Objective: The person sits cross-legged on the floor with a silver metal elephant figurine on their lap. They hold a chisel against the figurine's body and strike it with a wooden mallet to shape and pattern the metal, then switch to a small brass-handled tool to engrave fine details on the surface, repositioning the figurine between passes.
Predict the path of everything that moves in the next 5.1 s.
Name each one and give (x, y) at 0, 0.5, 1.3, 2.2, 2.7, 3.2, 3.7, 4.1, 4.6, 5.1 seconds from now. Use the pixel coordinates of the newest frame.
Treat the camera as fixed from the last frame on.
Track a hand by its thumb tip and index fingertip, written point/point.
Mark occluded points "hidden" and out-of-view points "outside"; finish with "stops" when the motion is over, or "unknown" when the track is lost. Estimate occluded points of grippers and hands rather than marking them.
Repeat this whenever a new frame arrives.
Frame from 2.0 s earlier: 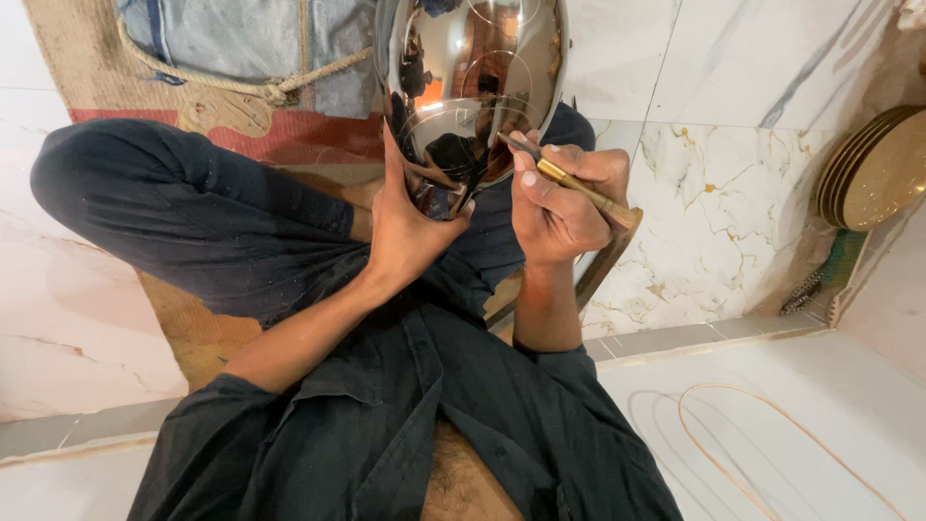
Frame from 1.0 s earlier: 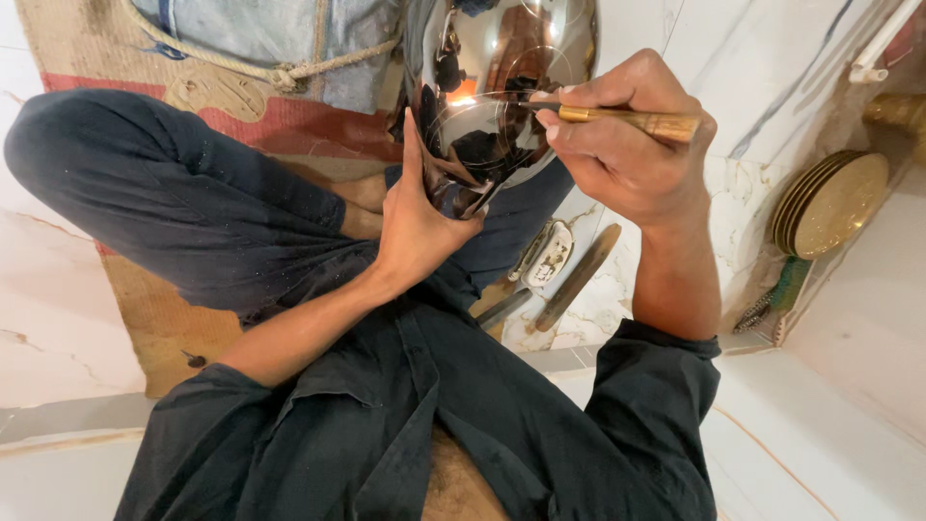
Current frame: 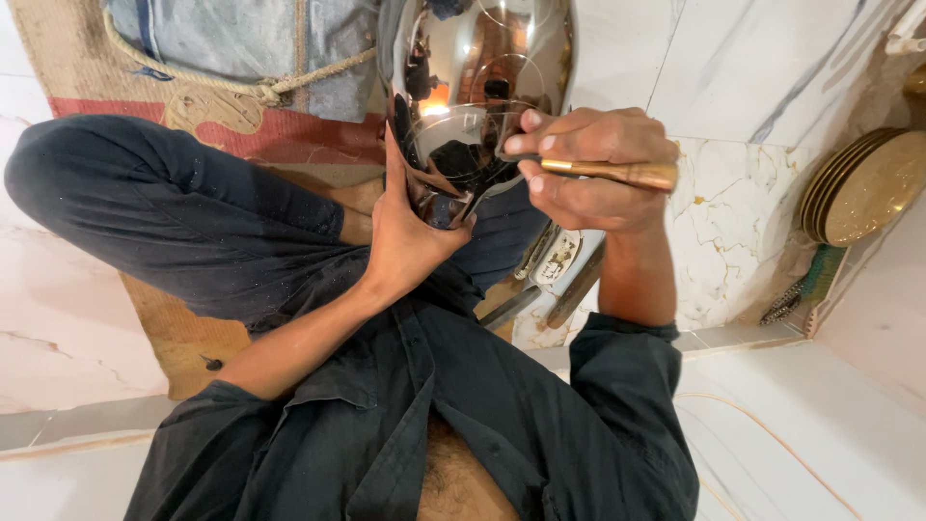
silver metal elephant figurine: (482, 87) (480, 88) (478, 86) (479, 85) (462, 109) (443, 129) (530, 244) stops
brass-handled engraving tool: (590, 169) (578, 174) (601, 173) (620, 135) (653, 248) (659, 281) (616, 302) hidden hidden hidden
dark metal chisel: (434, 182) (428, 184) (433, 186) (433, 185) (409, 160) (390, 144) (472, 256) (536, 120) (443, 132) (509, 147)
long wooden mallet stick: (577, 289) (577, 289) (577, 289) (577, 289) (577, 289) (577, 289) (585, 280) (590, 274) (588, 272) (671, 276)
left hand: (469, 220)/(382, 118) (464, 217)/(376, 123) (466, 223)/(383, 118) (462, 224)/(381, 120) (448, 205)/(362, 101) (429, 197)/(338, 101) (473, 275)/(479, 260) (521, 168)/(532, 89) (448, 190)/(444, 110) (510, 169)/(520, 151)
right hand: (517, 170)/(533, 188) (533, 146)/(551, 167) (551, 145)/(572, 167) (567, 150)/(587, 157) (636, 220)/(650, 235) (632, 272)/(677, 270) (596, 277)/(626, 278) (570, 263)/(611, 264) (561, 275)/(592, 272) (609, 271)/(656, 282)

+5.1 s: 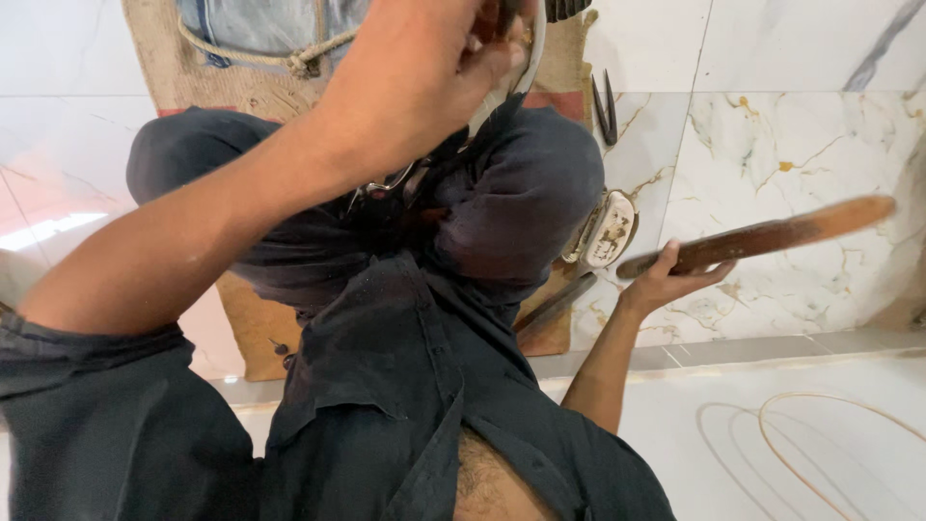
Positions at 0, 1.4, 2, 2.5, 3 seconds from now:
dark metal chisel: (492, 20) (583, 92) (592, 61) (553, 45) hidden
long wooden mallet stick: (755, 239) (746, 144) (637, 150) (728, 99) (757, 83)
left hand: (499, 50)/(502, 21) (539, 114)/(566, 88) (548, 95)/(596, 53) (515, 79)/(534, 69) (474, 74)/(469, 61)
right hand: (676, 241)/(738, 252) (621, 193)/(670, 171) (638, 189)/(688, 129) (692, 145)/(790, 63) (768, 112)/(791, 84)

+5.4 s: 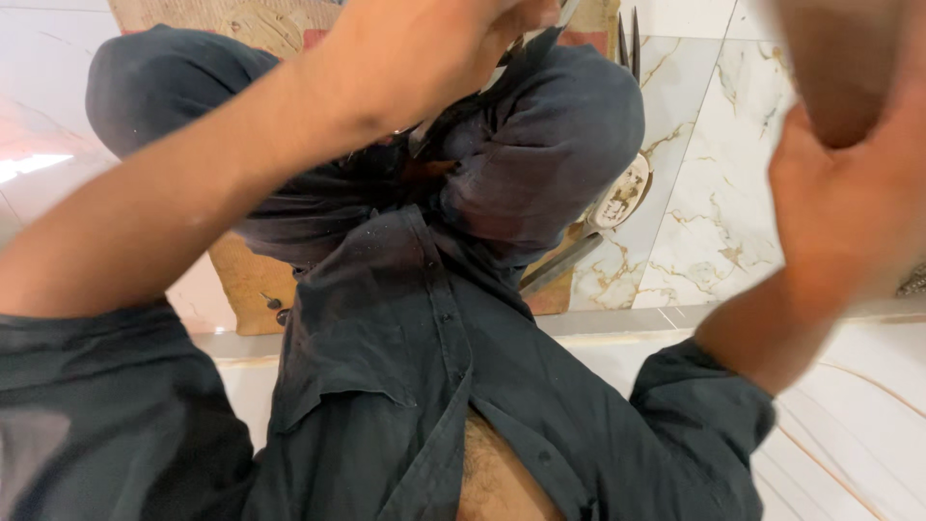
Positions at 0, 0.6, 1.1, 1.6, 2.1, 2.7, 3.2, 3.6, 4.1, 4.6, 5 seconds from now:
dark metal chisel: hidden (617, 56) outside outside outside (590, 34) (600, 39) (602, 42) outside outside outside
long wooden mallet stick: (839, 65) (797, 146) (746, 120) outside (797, 47) (673, 94) (701, 111) (784, 115) (749, 45) outside outside
right hand: (799, 111)/(894, 63) (653, 170)/(724, 149) (652, 151)/(772, 119) (763, 39)/outside (768, 5)/outside (645, 140)/(725, 104) (653, 150)/(756, 111) (712, 145)/(827, 102) (743, 98)/outside outside outside

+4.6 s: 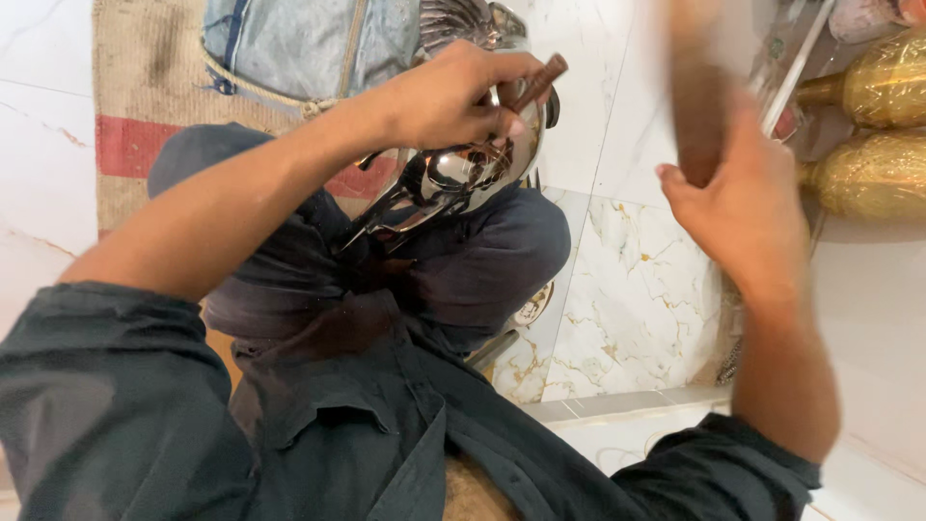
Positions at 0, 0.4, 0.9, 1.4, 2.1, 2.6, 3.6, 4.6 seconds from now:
dark metal chisel: (534, 87) (483, 81) (513, 84) (564, 112) (569, 148) (504, 96) (548, 108) (549, 126)
long wooden mallet stick: (700, 101) (690, 57) (711, 134) (738, 120) (653, 190) (652, 74) (732, 133) (667, 164)
left hand: (520, 128)/(528, 99) (497, 113)/(490, 72) (512, 111)/(519, 60) (537, 147)/(567, 116) (534, 171)/(564, 156) (506, 136)/(501, 87) (528, 141)/(551, 105) (528, 157)/(551, 128)
right hand: (663, 166)/(726, 71) (706, 72)/outside (678, 131)/(652, 56) (683, 183)/(763, 103) (637, 226)/(733, 186) (713, 120)/(694, 32) (677, 179)/(750, 98) (669, 202)/(735, 138)

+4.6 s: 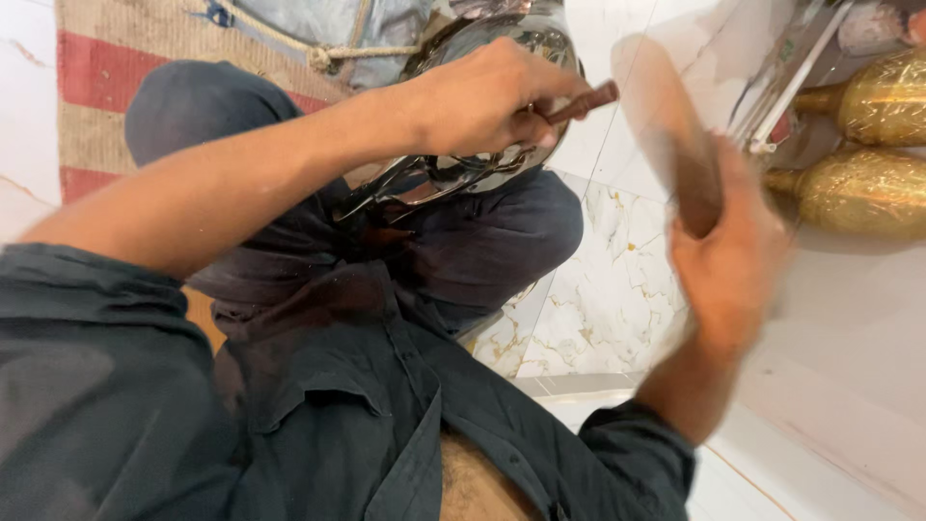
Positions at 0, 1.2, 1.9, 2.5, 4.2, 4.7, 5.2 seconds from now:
dark metal chisel: (579, 104) (575, 105) (577, 182) (517, 105) hidden hidden hidden
long wooden mallet stick: (687, 159) (785, 157) (684, 267) (761, 163) hidden (713, 179) (703, 196)
left hand: (552, 135)/(580, 106) (548, 140)/(580, 97) (537, 190)/(589, 181) (517, 143)/(523, 98) (521, 103)/(515, 98) (522, 112)/(513, 108) unknown
right hand: (682, 198)/(763, 140) (697, 189)/(785, 137) (594, 256)/(659, 249) (740, 218)/(727, 108) (698, 184)/(721, 168) (672, 205)/(689, 183) (667, 222)/(728, 191)

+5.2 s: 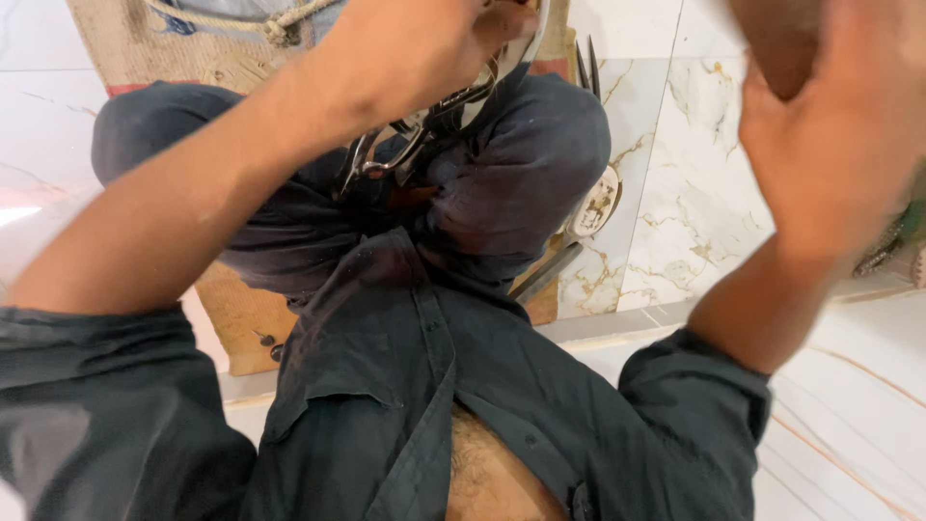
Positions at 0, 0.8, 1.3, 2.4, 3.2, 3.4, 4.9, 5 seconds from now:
silver metal elephant figurine: (456, 101) (456, 101) (456, 101) outside outside outside outside outside
brass-handled engraving tool: hidden hidden hidden hidden (413, 49) (609, 10) outside outside
dark metal chisel: hidden (584, 30) hidden (368, 63) hidden hidden hidden hidden
long wooden mallet stick: (781, 41) (678, 101) (642, 78) hidden (653, 214) stops
right hand: (759, 90)/(851, 11) (645, 144)/(752, 117) (638, 144)/(686, 76) (671, 139)/(697, 128) (429, 75)/(439, 49) (658, 18)/outside outside outside

